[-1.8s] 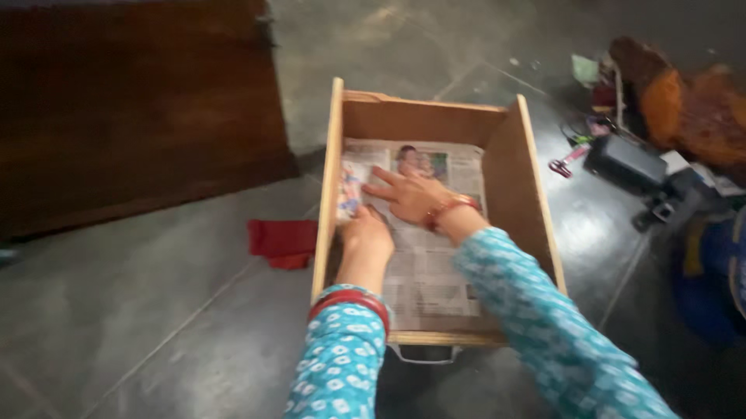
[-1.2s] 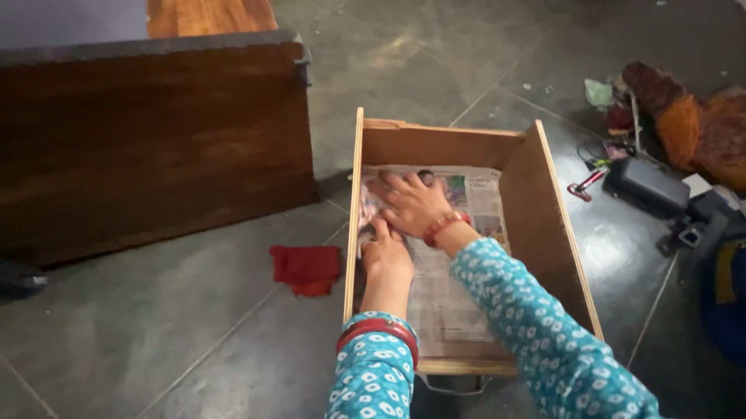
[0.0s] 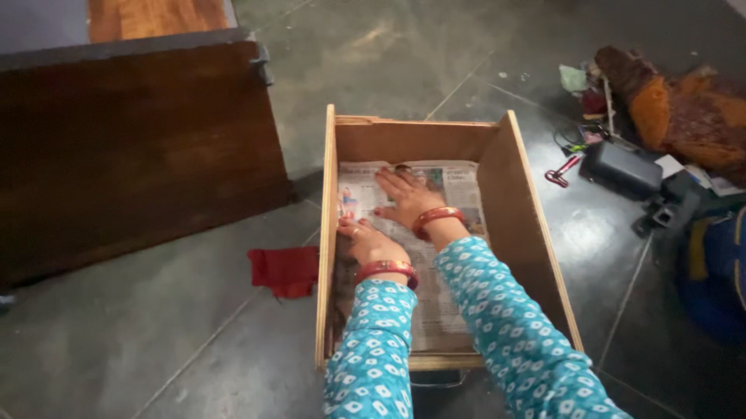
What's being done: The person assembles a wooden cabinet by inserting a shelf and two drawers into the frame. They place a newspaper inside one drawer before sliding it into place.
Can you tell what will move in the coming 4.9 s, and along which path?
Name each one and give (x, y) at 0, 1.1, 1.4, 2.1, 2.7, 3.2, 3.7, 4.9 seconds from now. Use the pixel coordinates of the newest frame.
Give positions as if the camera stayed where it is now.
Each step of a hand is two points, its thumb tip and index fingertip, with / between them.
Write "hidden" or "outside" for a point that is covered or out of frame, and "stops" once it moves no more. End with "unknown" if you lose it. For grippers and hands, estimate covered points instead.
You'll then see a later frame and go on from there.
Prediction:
newspaper sheet: (414, 250) (420, 232) (418, 222) (421, 221) (421, 212) (425, 208) (426, 222) (399, 323)
left hand: (379, 242)/(357, 218) (432, 272)/(442, 221) (396, 257)/(416, 205) (390, 226)/(399, 206) (418, 245)/(437, 202) (355, 194)/(354, 186) (394, 225)/(386, 215) (417, 372)/(391, 331)
right hand: (372, 212)/(372, 171) (450, 293)/(445, 192) (489, 278)/(440, 200) (496, 266)/(440, 199) (446, 291)/(439, 191) (480, 259)/(445, 207) (474, 253)/(447, 207) (456, 346)/(459, 328)

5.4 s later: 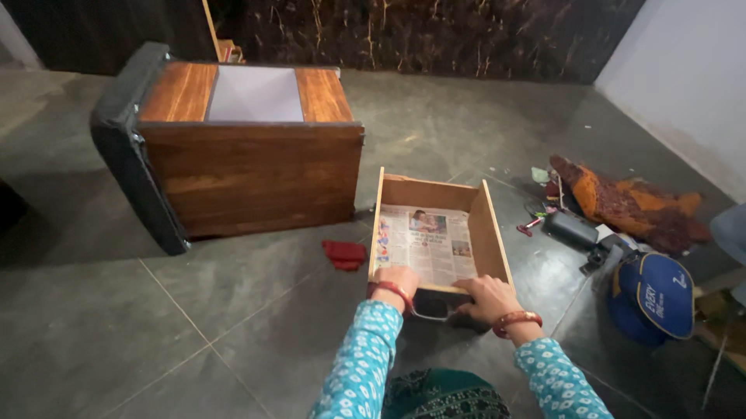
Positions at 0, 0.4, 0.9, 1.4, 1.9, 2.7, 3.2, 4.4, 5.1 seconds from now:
wooden drawer with metal handle: (436, 247) (431, 240) (472, 201) (504, 128) (412, 103) (303, 101) (286, 92) (287, 78) (298, 76)
newspaper sheet: (424, 244) (421, 237) (459, 199) (491, 119) (381, 78) (266, 74) (244, 68) (253, 50) (249, 47)
left hand: (406, 294)/(408, 286) (418, 277)/(418, 277) (451, 234)/(449, 237) (472, 143)/(468, 149) (349, 97)/(351, 99) (209, 102)/(216, 98) (220, 91)/(225, 79) (250, 83)/(229, 78) (243, 77)/(214, 43)
right hand: (461, 310)/(458, 288) (463, 300)/(468, 283) (492, 278)/(504, 253) (512, 209)/(540, 183) (400, 144)/(449, 108) (298, 29)/(333, 92) (312, 45)/(327, 85) (327, 36)/(344, 66) (371, 45)/(373, 36)

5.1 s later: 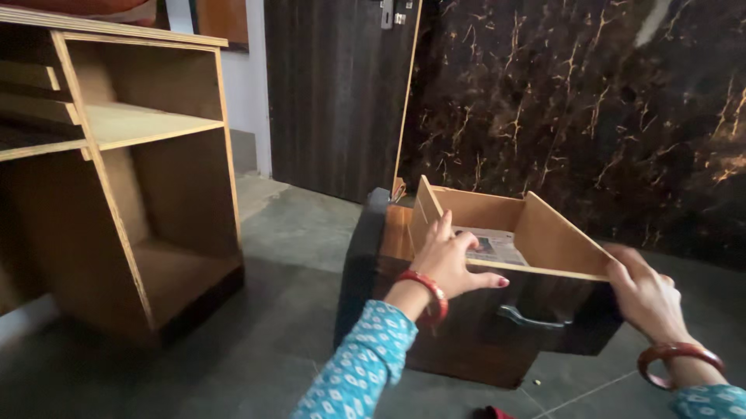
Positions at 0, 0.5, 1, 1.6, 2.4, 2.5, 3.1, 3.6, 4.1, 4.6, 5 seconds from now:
wooden drawer with metal handle: (511, 268) (522, 257) (512, 261) (515, 254) (461, 186) (433, 168) (316, 139) (245, 133) (232, 132) (224, 111) (228, 112)
newspaper sheet: (490, 247) (503, 242) (483, 244) (485, 241) (444, 170) (413, 153) (284, 127) (213, 122) (202, 120) hidden hidden
left hand: (501, 287)/(471, 246) (528, 297)/(495, 253) (555, 283)/(551, 275) (544, 295)/(542, 291) (495, 211)/(497, 213) (469, 192)/(470, 195) (349, 159)/(350, 160) (286, 148)/(287, 150) (282, 146)/(281, 141) (275, 107)/(254, 80) (270, 97)/(249, 73)
right hand: (616, 266)/(611, 253) (641, 267)/(626, 256) (564, 292)/(564, 261) (569, 276)/(575, 273) (528, 187)/(521, 209) (499, 175)/(492, 196) (384, 124)/(377, 146) (317, 112)/(316, 135) (306, 103)/(306, 123) (297, 58)/(307, 84) (298, 58)/(308, 84)

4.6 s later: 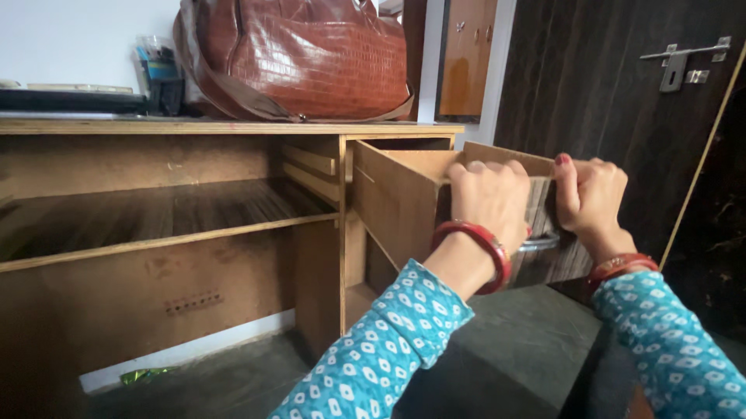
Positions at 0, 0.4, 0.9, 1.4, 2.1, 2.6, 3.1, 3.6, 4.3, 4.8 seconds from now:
wooden drawer with metal handle: (460, 212) (465, 212) (453, 214) (442, 203) (448, 204) (448, 201) (442, 201) (427, 199) (431, 192) (426, 194)
left hand: (523, 217)/(506, 186) (520, 206)/(501, 179) (515, 197)/(511, 199) (517, 197)/(508, 186) (509, 231)/(539, 191) (511, 243)/(534, 187) (514, 225)/(561, 191) (474, 216)/(518, 172) (481, 214)/(488, 147) (484, 214)/(477, 151)
right hand: (560, 159)/(564, 186) (560, 158)/(563, 185) (555, 166)/(554, 184) (552, 167)/(546, 165) (516, 245)/(521, 218) (517, 262)/(538, 215) (518, 232)/(544, 181) (488, 236)/(516, 188) (490, 180)/(496, 150) (488, 172)/(491, 150)

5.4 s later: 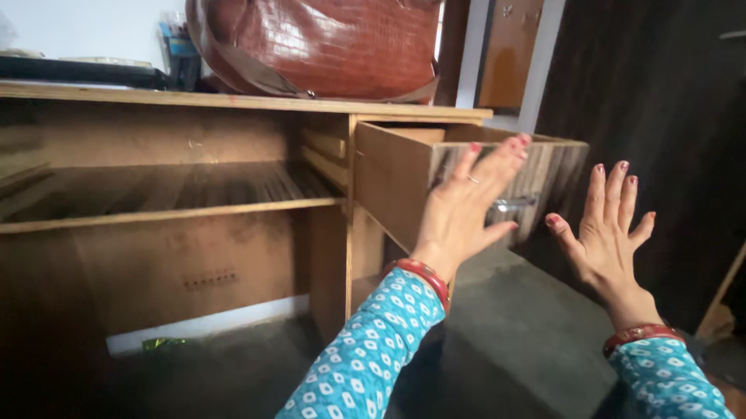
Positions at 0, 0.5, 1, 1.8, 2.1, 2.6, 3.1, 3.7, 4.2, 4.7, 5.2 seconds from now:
wooden drawer with metal handle: (466, 186) (480, 176) (479, 176) (474, 162) (464, 156) (445, 153) (439, 152) (427, 149) stops
left hand: (509, 223)/(520, 149) (467, 220)/(470, 153) (452, 200)/(459, 155) (450, 185)/(452, 148) (436, 189)/(444, 149) (415, 208)/(426, 154) (407, 200)/(418, 158) (388, 220)/(395, 182) (381, 202)/(388, 167) (380, 199)/(382, 163) (396, 175)/(400, 137)
right hand: (546, 219)/(600, 170) (509, 245)/(535, 190) (512, 236)/(532, 191) (480, 214)/(507, 168) (469, 205)/(495, 164) (453, 199)/(476, 160) (442, 204)/(459, 149) (424, 205)/(424, 149) (438, 205)/(439, 145) (438, 209)/(433, 149) (440, 194)/(435, 135)

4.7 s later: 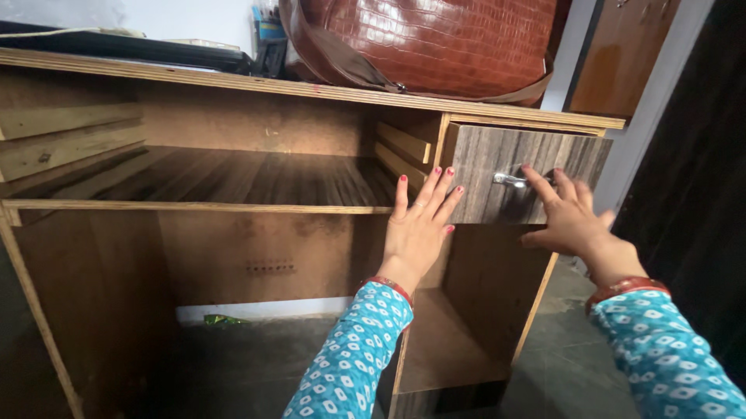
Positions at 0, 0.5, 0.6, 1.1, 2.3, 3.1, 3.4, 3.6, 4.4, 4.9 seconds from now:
left hand: (452, 226)/(461, 184) (476, 200)/(488, 155) (476, 198)/(488, 153) (481, 183)/(492, 148) (450, 163)/(458, 130) (430, 253)/(440, 214) (460, 261)/(466, 214) (460, 260)/(459, 214) (456, 212)/(484, 177) (480, 226)/(501, 190)
right hand: (524, 247)/(527, 172) (528, 229)/(533, 155) (527, 232)/(531, 156) (525, 230)/(530, 156) (464, 193)/(483, 138) (448, 283)/(468, 218) (472, 263)/(500, 210) (489, 267)/(519, 217) (498, 247)/(518, 177) (538, 271)/(557, 198)

